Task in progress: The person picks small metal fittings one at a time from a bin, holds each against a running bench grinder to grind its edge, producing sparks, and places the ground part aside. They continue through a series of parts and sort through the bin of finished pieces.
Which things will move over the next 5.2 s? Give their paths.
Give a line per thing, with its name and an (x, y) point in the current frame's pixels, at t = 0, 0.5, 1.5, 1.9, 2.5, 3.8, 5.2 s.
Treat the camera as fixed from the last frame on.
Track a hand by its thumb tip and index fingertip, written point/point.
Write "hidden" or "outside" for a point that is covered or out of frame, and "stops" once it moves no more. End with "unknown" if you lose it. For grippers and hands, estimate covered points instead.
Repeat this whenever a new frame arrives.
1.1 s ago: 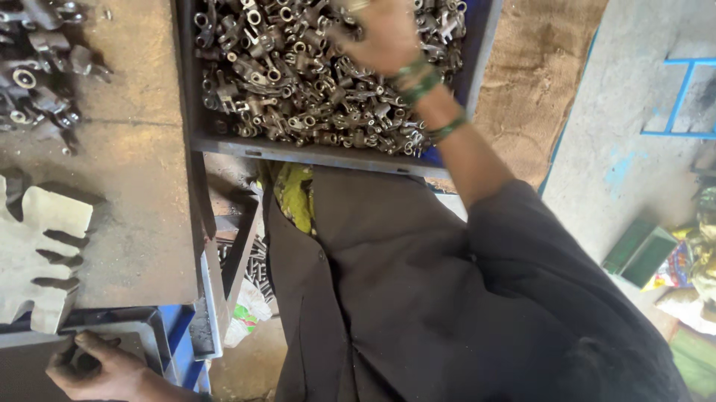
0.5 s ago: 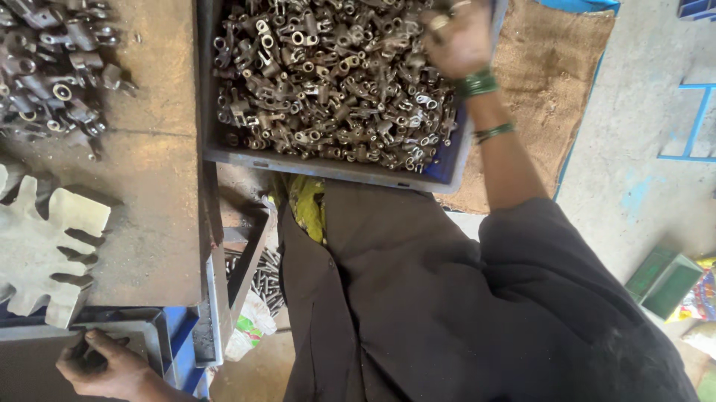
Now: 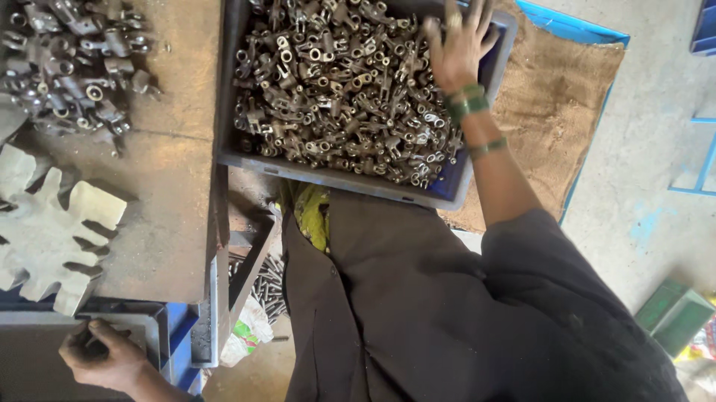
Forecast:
left hand: (95, 323)/(93, 326) (99, 324)/(101, 327) (105, 320)/(100, 325) (92, 337)/(72, 341) (99, 333)/(81, 334) (137, 383)/(127, 389) (121, 368)/(120, 370)
right hand: (426, 19)/outside (345, 44)/(352, 2) outside (320, 115)/(334, 75) (289, 106)/(305, 74) (59, 45)/(37, 19) (92, 135)/(68, 126)

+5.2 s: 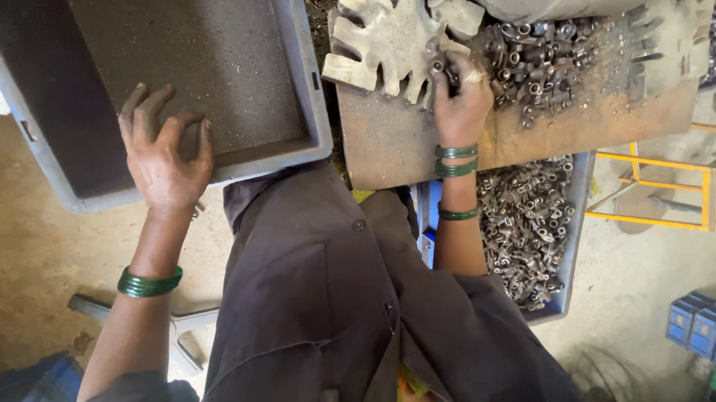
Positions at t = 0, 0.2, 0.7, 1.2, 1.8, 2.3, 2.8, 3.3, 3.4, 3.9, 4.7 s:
small forked metal fitting: (441, 67) (437, 75) (444, 97) (390, 147) (369, 182) (354, 182) (343, 186) (347, 209) (352, 201) (409, 143) (433, 65)
left hand: (202, 129)/(200, 129) (203, 133)/(200, 132) (199, 135)/(197, 135) (366, 172)/(360, 143) (355, 180)/(357, 166) (341, 178)/(341, 166) (326, 185)/(318, 180) (330, 196)/(336, 189) (334, 190)/(337, 187) (295, 114)/(308, 138) (278, 96)/(262, 81)
right hand: (438, 70)/(450, 58) (440, 88)/(447, 85) (454, 104)/(457, 95) (404, 144)/(403, 147) (381, 185)/(380, 178) (365, 183)/(368, 178) (354, 183)/(353, 173) (350, 200)/(357, 189) (352, 195)/(362, 182) (402, 139)/(412, 136) (441, 79)/(450, 69)

